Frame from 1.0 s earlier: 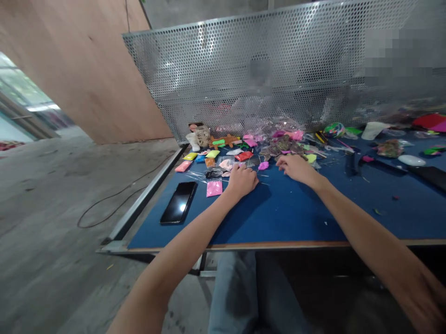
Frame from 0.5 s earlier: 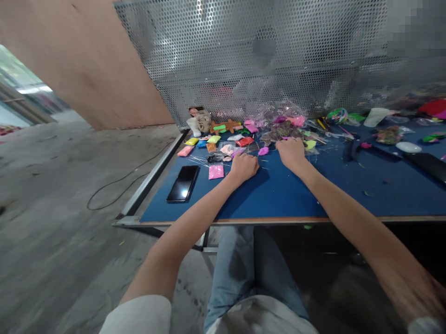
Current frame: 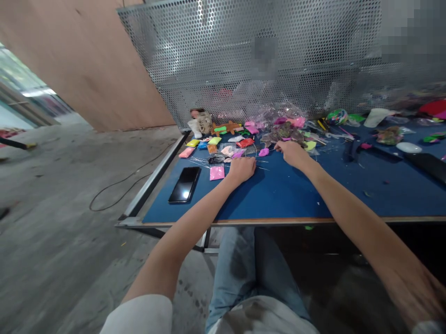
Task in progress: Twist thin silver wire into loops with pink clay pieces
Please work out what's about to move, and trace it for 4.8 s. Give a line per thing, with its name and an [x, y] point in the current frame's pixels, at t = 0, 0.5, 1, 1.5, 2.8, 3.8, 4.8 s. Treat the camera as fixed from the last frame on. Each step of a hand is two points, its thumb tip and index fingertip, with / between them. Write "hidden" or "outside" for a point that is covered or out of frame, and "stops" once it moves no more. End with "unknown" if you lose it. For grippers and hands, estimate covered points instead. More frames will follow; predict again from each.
thin silver wire: [258, 154] [256, 152] [264, 162] [266, 167] [267, 165] [263, 159] [262, 159]
left hand: [255, 162]/[252, 164] [254, 162]/[253, 165] [265, 168]/[262, 169] [264, 174]/[261, 177] [264, 175]/[260, 179] [261, 166]/[263, 163] [263, 162]/[263, 165]
right hand: [286, 152]/[274, 149] [288, 151]/[275, 148] [267, 156]/[258, 148] [269, 161]/[257, 156] [272, 163]/[259, 158] [267, 156]/[259, 145] [267, 154]/[257, 146]

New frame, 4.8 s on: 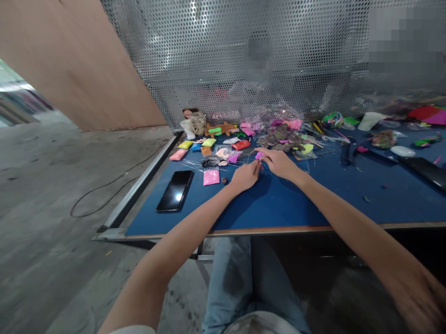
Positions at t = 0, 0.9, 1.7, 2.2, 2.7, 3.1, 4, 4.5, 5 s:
thin silver wire: [260, 162] [262, 166] [257, 153] [254, 149] [262, 147] [260, 148] [259, 151] [261, 152] [264, 148]
left hand: [261, 165]/[261, 169] [262, 173]/[260, 173] [259, 161]/[257, 159] [262, 166]/[259, 162] [263, 159]/[258, 153] [254, 147]/[255, 146] [256, 151]/[257, 148] [260, 154]/[260, 154] [259, 150]/[259, 155]
right hand: [264, 158]/[254, 149] [265, 161]/[254, 157] [263, 155]/[256, 155] [261, 150]/[258, 150] [268, 144]/[267, 147] [265, 154]/[263, 156] [263, 153]/[261, 154] [263, 154]/[262, 154] [271, 149]/[270, 149]

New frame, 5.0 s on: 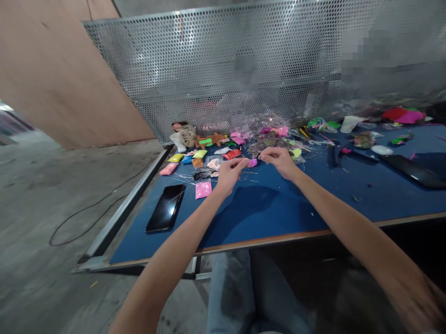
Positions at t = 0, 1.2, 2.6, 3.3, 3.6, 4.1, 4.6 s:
thin silver wire: [254, 158] [258, 155] [249, 151] [248, 160] [250, 157] [249, 155] [247, 152]
left hand: [249, 160]/[250, 165] [249, 162]/[250, 165] [233, 153]/[234, 154] [249, 160]/[251, 164] [245, 159]/[245, 159] [242, 157]/[245, 159] [237, 155]/[240, 157]
right hand: [261, 158]/[260, 158] [269, 147]/[271, 145] [271, 147]/[268, 146] [252, 161]/[249, 160] [255, 157]/[253, 157] stops

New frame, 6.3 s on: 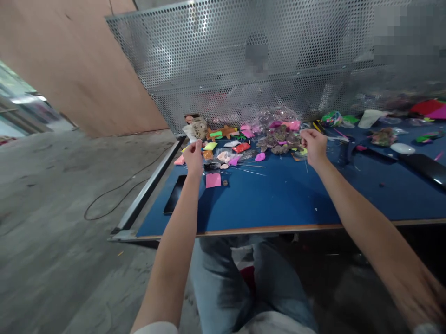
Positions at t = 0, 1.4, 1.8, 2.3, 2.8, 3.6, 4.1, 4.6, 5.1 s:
thin silver wire: [251, 137] [271, 147] [271, 148] [258, 151] [260, 147] [260, 155] [260, 154] [260, 148] [254, 154]
left hand: [201, 141]/[204, 144] [255, 177]/[254, 154] [249, 168]/[251, 157] [244, 158]/[245, 163] [251, 160]/[252, 150] [255, 159]/[255, 163] [256, 158]/[258, 160] [247, 149]/[249, 152] [252, 150]/[252, 152]
right hand: [300, 130]/[302, 134] [292, 132]/[292, 136] [295, 130]/[295, 134] [275, 149]/[271, 140] [273, 147]/[268, 146] [267, 155]/[264, 153] [264, 155]/[262, 151] [276, 147]/[272, 148] [256, 154]/[257, 153]

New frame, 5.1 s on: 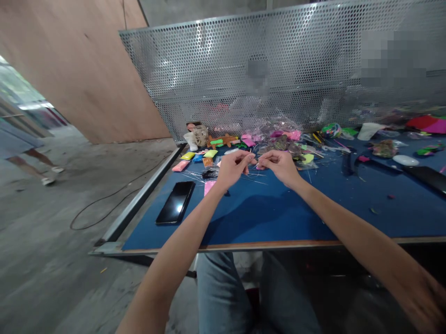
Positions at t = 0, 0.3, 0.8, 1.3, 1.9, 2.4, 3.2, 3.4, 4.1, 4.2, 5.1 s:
thin silver wire: [256, 161] [256, 162] [256, 160] [257, 160] [257, 161] [262, 158] [270, 153] [275, 154] [264, 154] stops
left hand: [255, 156]/[255, 159] [256, 158]/[255, 162] [253, 156]/[251, 151] [251, 158]/[251, 154] [253, 161]/[254, 153] [193, 198]/[176, 180] [250, 176]/[254, 174] [271, 163]/[275, 162] [260, 156]/[266, 156] [261, 156]/[267, 157] [255, 153]/[258, 152]
right hand: [259, 161]/[259, 160] [258, 165]/[258, 164] [258, 164]/[261, 161] [262, 160]/[265, 157] [262, 158]/[265, 158] [270, 154]/[274, 155] [278, 150]/[282, 150] [282, 145]/[285, 147] [271, 156]/[273, 153] [271, 156]/[273, 153] [270, 157]/[270, 162]

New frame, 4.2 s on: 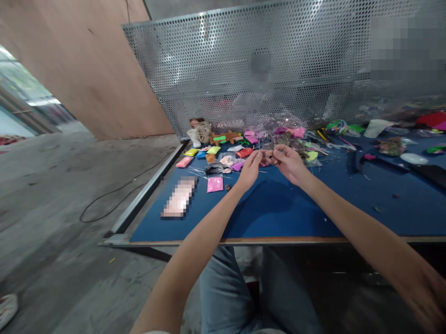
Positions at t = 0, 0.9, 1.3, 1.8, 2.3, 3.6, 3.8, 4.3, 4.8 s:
thin silver wire: [268, 150] [266, 151] [260, 149] [261, 156] [262, 152] [266, 153] [268, 152] [266, 159] [267, 154]
left hand: [263, 152]/[269, 154] [258, 150]/[261, 148] [252, 146]/[259, 150] [250, 144]/[258, 150] [251, 145]/[256, 145] [265, 153]/[261, 158] [267, 155]/[264, 160] [266, 160]/[263, 161] [264, 156]/[262, 153]
right hand: [274, 153]/[276, 150] [273, 154]/[273, 159] [271, 159]/[276, 138] [266, 164]/[264, 164] [270, 159]/[268, 162] [271, 164]/[265, 162] [279, 153]/[273, 149] [267, 164]/[266, 164] [274, 155]/[273, 157]

